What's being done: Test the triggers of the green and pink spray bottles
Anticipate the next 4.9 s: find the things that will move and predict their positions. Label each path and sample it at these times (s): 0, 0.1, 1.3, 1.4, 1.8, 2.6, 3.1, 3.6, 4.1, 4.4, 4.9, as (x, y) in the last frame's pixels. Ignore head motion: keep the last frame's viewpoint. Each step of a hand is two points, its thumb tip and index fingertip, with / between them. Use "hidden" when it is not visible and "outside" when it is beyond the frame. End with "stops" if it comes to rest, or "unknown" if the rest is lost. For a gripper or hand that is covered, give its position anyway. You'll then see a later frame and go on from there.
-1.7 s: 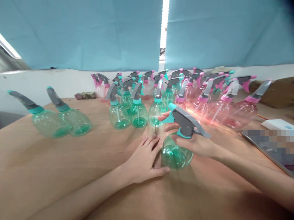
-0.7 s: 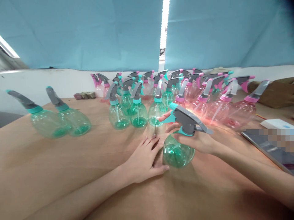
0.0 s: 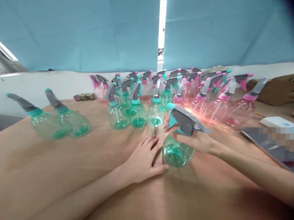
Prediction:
right hand: (172, 134)/(161, 126) (172, 134)/(162, 127) (171, 135)/(159, 118) (170, 135)/(159, 118) (169, 135)/(158, 117) (169, 135)/(159, 120) (170, 135)/(158, 121) (173, 134)/(160, 122) (173, 134)/(160, 124) (169, 135)/(159, 117) (168, 136)/(158, 120)

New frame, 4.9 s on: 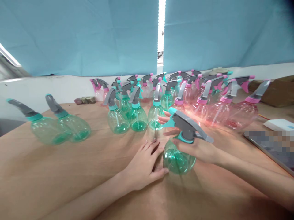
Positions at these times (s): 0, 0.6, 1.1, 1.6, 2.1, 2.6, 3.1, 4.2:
right hand: (169, 141)/(158, 124) (171, 140)/(161, 130) (171, 139)/(162, 125) (174, 138)/(169, 135) (176, 141)/(168, 137) (173, 140)/(160, 127) (172, 140)/(160, 125) (172, 141)/(160, 124)

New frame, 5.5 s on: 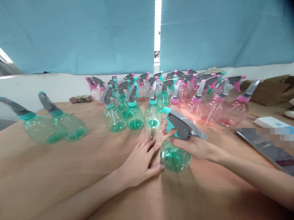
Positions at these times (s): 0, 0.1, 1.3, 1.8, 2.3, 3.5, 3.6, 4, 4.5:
green spray bottle with grey head: (178, 147) (178, 147) (176, 147) (125, 140) (87, 135) (90, 122) stops
green spray bottle with grey head: (113, 115) (113, 115) (113, 115) (113, 115) (113, 115) (113, 115) (113, 115) (112, 119) (110, 139)
left hand: (163, 168)/(162, 145) (163, 168)/(162, 146) (162, 167)/(161, 146) (124, 177)/(128, 158) (74, 180)/(81, 163) (100, 167)/(104, 154) (103, 164)/(107, 152) (110, 161)/(114, 150) (110, 162)/(100, 142)
right hand: (171, 138)/(168, 139) (172, 138)/(166, 137) (172, 153)/(170, 127) unknown

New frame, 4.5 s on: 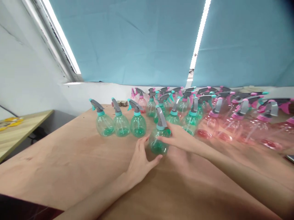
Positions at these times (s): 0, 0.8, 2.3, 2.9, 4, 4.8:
green spray bottle with grey head: (160, 136) (215, 156) (220, 150) (218, 151) (219, 150) (222, 150)
left hand: (159, 155)/(150, 138) (227, 188)/(203, 142) (207, 176)/(199, 155) (206, 175)/(198, 156) (204, 174)/(197, 152) (203, 172)/(196, 152)
right hand: (159, 137)/(158, 129) (213, 139)/(209, 136) (209, 138)/(201, 124) (207, 141)/(198, 122) (212, 142)/(201, 127) (216, 142)/(206, 132)

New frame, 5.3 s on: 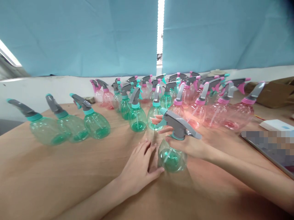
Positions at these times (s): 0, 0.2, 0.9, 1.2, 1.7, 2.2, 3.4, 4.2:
right hand: (166, 138)/(151, 118) (166, 138)/(152, 121) (168, 136)/(153, 118) (167, 136)/(154, 120) (168, 138)/(154, 122) (169, 137)/(156, 127) (170, 139)/(156, 120) (167, 137)/(155, 116)

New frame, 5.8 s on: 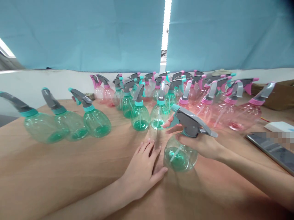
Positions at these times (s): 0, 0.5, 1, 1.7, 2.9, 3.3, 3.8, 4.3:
right hand: (177, 137)/(164, 122) (178, 137)/(166, 123) (176, 138)/(164, 115) (175, 137)/(162, 118) (175, 136)/(163, 120) (178, 138)/(166, 126) (176, 136)/(163, 119) (172, 135)/(161, 113)

